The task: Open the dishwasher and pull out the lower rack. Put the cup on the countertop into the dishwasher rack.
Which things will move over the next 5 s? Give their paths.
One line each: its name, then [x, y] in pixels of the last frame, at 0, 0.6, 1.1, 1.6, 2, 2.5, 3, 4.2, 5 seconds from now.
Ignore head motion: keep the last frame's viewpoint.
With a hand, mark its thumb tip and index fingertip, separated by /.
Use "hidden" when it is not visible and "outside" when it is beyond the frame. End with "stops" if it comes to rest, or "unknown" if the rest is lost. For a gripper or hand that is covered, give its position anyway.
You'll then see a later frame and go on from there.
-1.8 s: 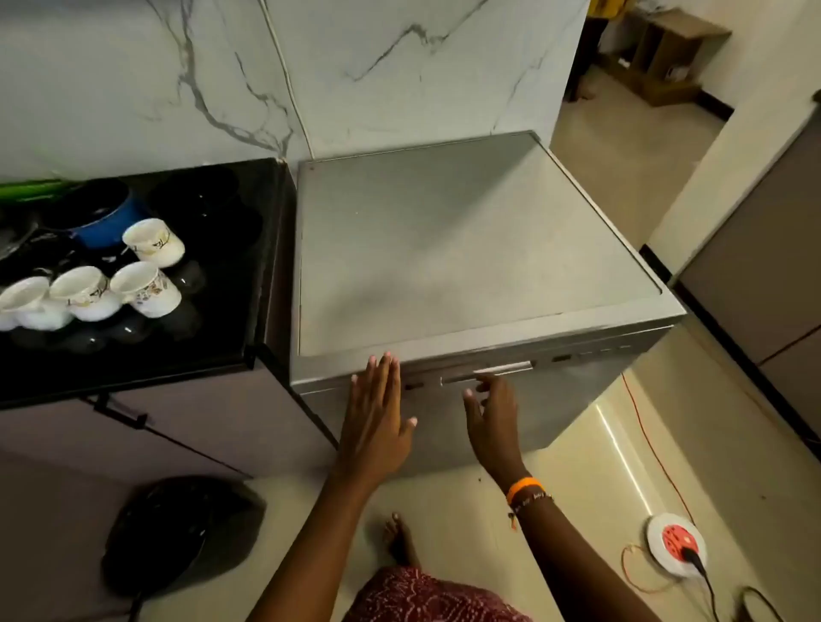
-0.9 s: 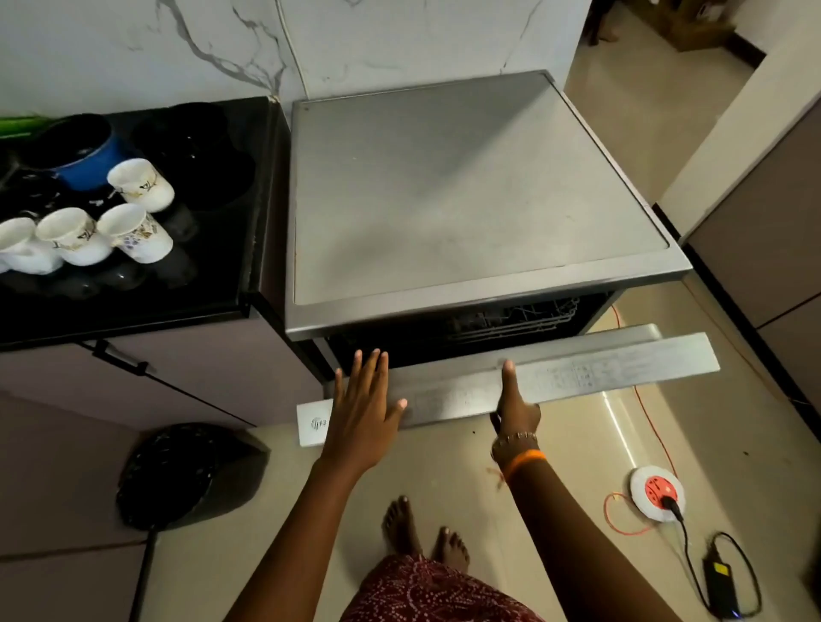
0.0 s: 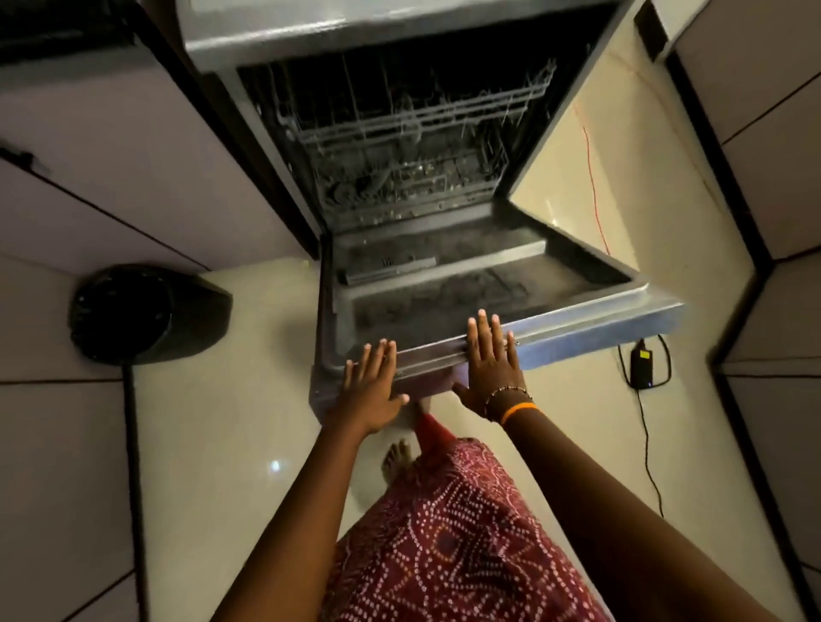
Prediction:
stainless steel dishwasher door: [468, 301] [453, 326] [451, 337] [469, 340] stops
gray wire dishwasher rack: [417, 109] [417, 109] [417, 109] [417, 109] [417, 109] [396, 95] [414, 116] [429, 196] [429, 196]
left hand: [408, 390]/[391, 337] [409, 447]/[400, 421] [405, 449]/[398, 427] [407, 398]/[398, 375] [384, 322]/[370, 298] [329, 199]/[317, 174] [324, 212]/[316, 164] [181, 282]/[188, 271] outside
right hand: [449, 377]/[472, 320] [457, 455]/[470, 414] [460, 455]/[460, 421] [433, 376]/[434, 367] [398, 276]/[390, 253] [350, 141]/[356, 110] [370, 221]/[381, 199] [222, 244]/[212, 242] outside

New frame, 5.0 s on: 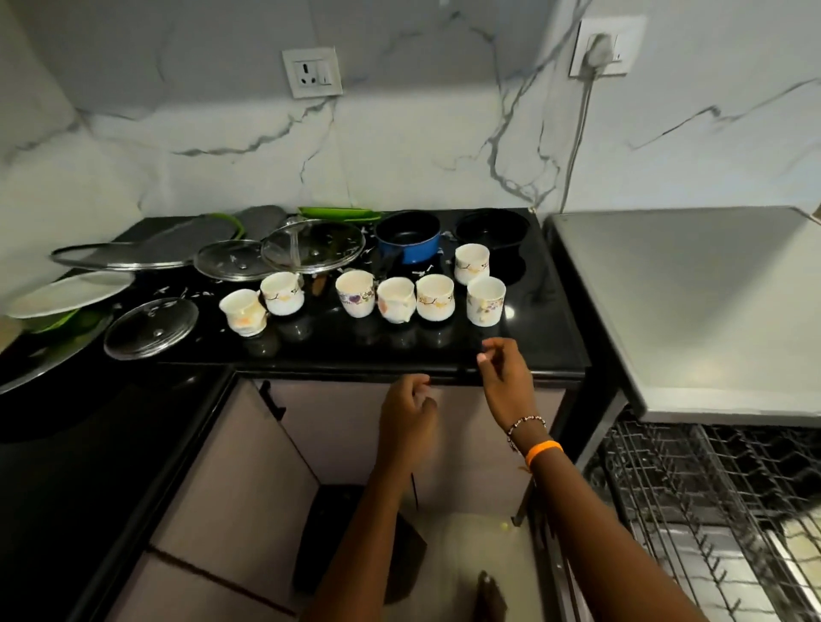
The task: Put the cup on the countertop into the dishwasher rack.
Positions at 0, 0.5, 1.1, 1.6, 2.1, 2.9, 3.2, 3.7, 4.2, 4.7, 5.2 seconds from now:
white cup with small flowers: [486, 301] [485, 297] [530, 324] [733, 517] outside outside outside outside outside outside outside
white cup with branch pattern: [435, 298] [437, 296] [491, 311] [640, 444] [716, 543] [698, 597] [690, 599] [693, 593] [690, 597] [697, 587] [687, 586]
left hand: [426, 395]/[429, 375] [437, 302]/[420, 265] [502, 327]/[488, 287] [648, 478]/[642, 414] [719, 571]/[729, 522] [687, 599]/[717, 572] [676, 602]/[704, 581] [677, 594]/[703, 563] [681, 595]/[707, 574] [692, 571]/[715, 552] [543, 450]/[551, 436]
right hand: [481, 357]/[482, 347] [465, 314]/[495, 285] [504, 325]/[548, 321] [691, 502]/[764, 529] outside outside/[723, 621] outside/[716, 620] [709, 620]/outside [698, 602]/outside outside [582, 465]/[576, 466]

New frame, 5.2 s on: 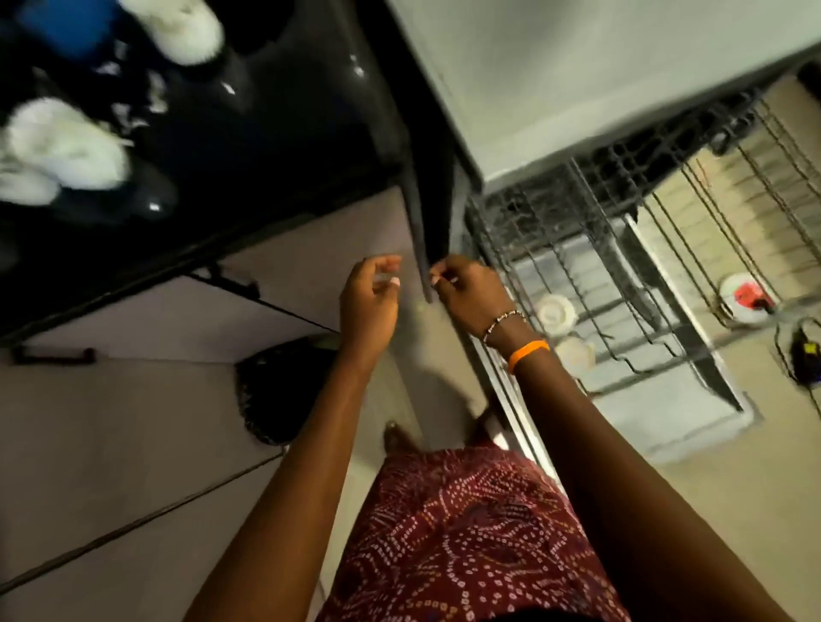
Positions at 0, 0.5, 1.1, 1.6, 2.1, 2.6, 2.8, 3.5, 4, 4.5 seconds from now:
white patterned cup: [71, 144] [71, 144] [69, 140] [134, 163] [438, 264] [675, 323] [677, 332] [637, 315] [642, 317] [634, 320]
white cup with purple flowers: [18, 177] [18, 177] outside [51, 193] [355, 255] [602, 289] [613, 280] [626, 285] [628, 286] [618, 294]
left hand: [389, 281]/[395, 259] [116, 254]/[107, 222] [67, 182]/outside [110, 204]/[28, 194] [384, 291]/[341, 232] [590, 319]/[605, 264] [603, 304]/[610, 256] [617, 298]/[635, 265] [610, 293]/[641, 271] [601, 292]/[635, 284]
right hand: [437, 278]/[433, 279] [199, 215]/[188, 218] [89, 188]/[95, 117] [141, 200]/[167, 135] [418, 281]/[463, 238] [640, 333]/[691, 327] [650, 339]/[696, 329] [627, 324]/[654, 311] [631, 307]/[661, 335] [639, 303]/[652, 338]

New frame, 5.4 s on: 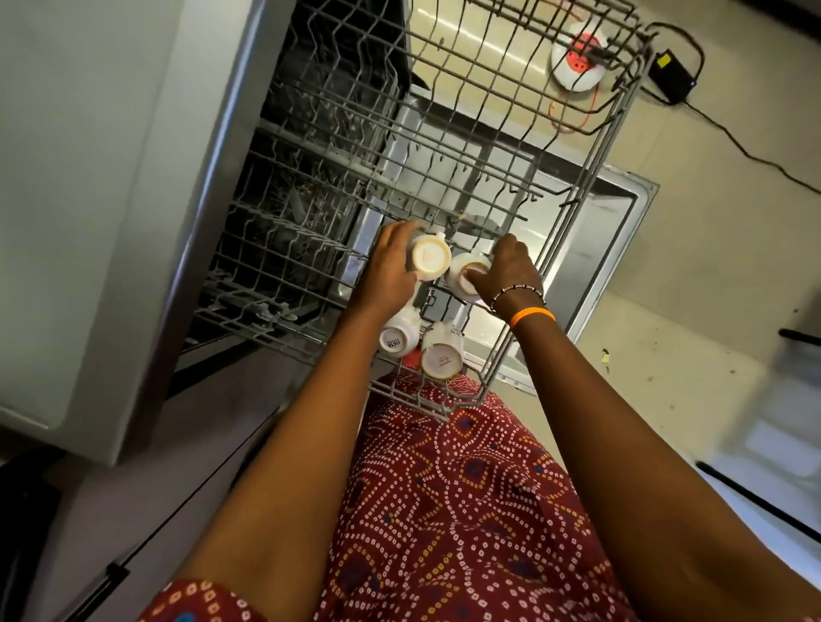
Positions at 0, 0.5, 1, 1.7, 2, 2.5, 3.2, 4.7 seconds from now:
white cup with dark twig pattern: outside outside outside outside outside outside outside [501, 210]
white cup with orange pattern: outside outside outside outside outside outside outside [458, 198]
left hand: [413, 275]/[415, 224] [309, 389]/[306, 366] outside outside outside outside outside [455, 216]/[457, 167]
right hand: [466, 270]/[500, 245] [333, 364]/[342, 357] outside outside outside outside outside [480, 221]/[525, 185]

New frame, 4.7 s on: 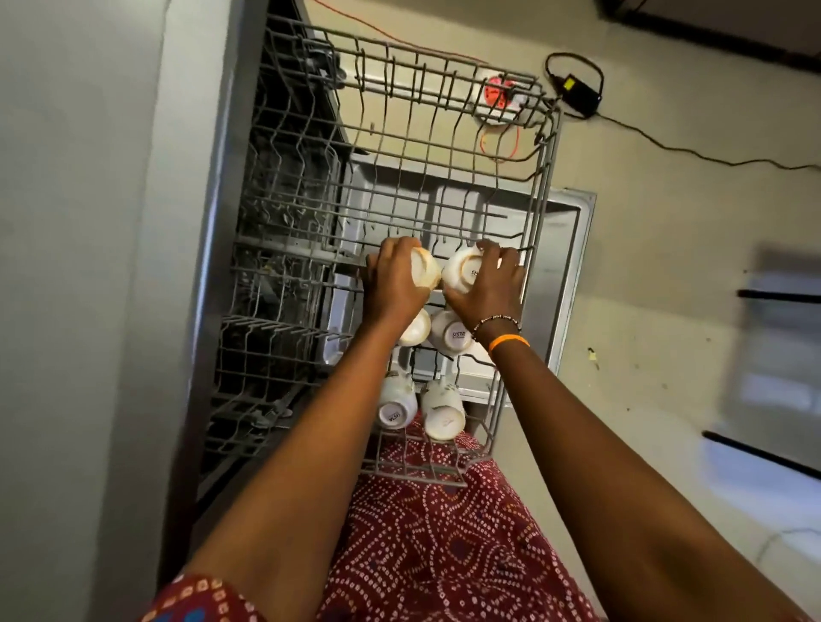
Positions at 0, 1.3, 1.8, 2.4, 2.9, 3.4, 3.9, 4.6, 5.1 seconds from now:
white cup with gold and black pattern: outside outside outside outside outside [462, 384] [476, 210] [466, 205] [473, 215]
left hand: [423, 285]/[415, 241] [289, 620]/[262, 601] outside outside outside [409, 391]/[413, 373] [441, 299]/[442, 292] [439, 297]/[441, 287] [430, 313]/[432, 300]
right hand: [447, 284]/[480, 243] [307, 553]/[296, 565] outside outside outside [449, 428]/[468, 332] [478, 232]/[481, 173] [480, 222]/[464, 172] [474, 229]/[473, 183]

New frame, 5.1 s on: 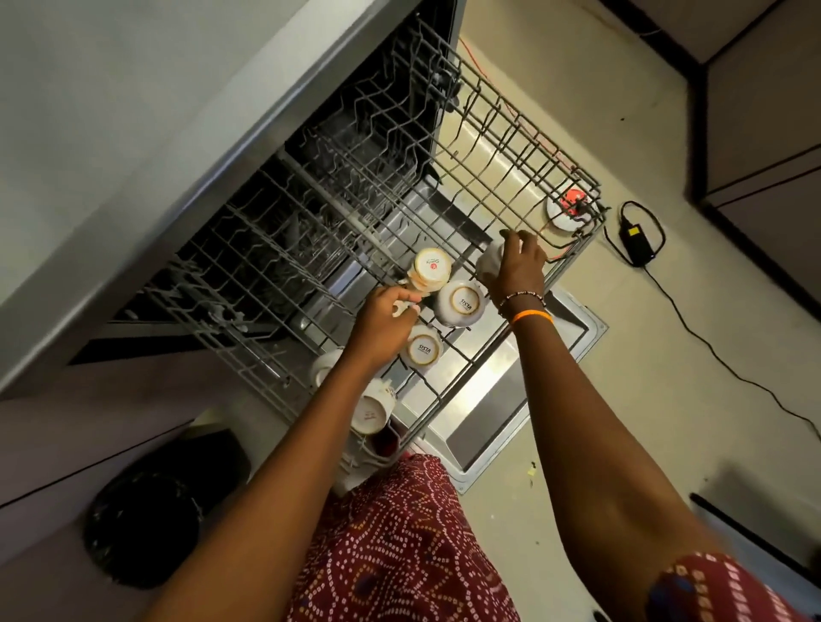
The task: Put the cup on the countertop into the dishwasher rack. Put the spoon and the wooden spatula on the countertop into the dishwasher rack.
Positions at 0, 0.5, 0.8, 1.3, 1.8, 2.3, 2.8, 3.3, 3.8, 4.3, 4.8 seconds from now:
left hand: [411, 306]/[419, 299] [294, 375]/[299, 356] [19, 566]/[23, 540] outside outside outside outside outside outside outside outside
right hand: [488, 271]/[507, 236] [308, 371]/[310, 358] [32, 533]/[39, 525] outside outside outside outside outside outside outside outside

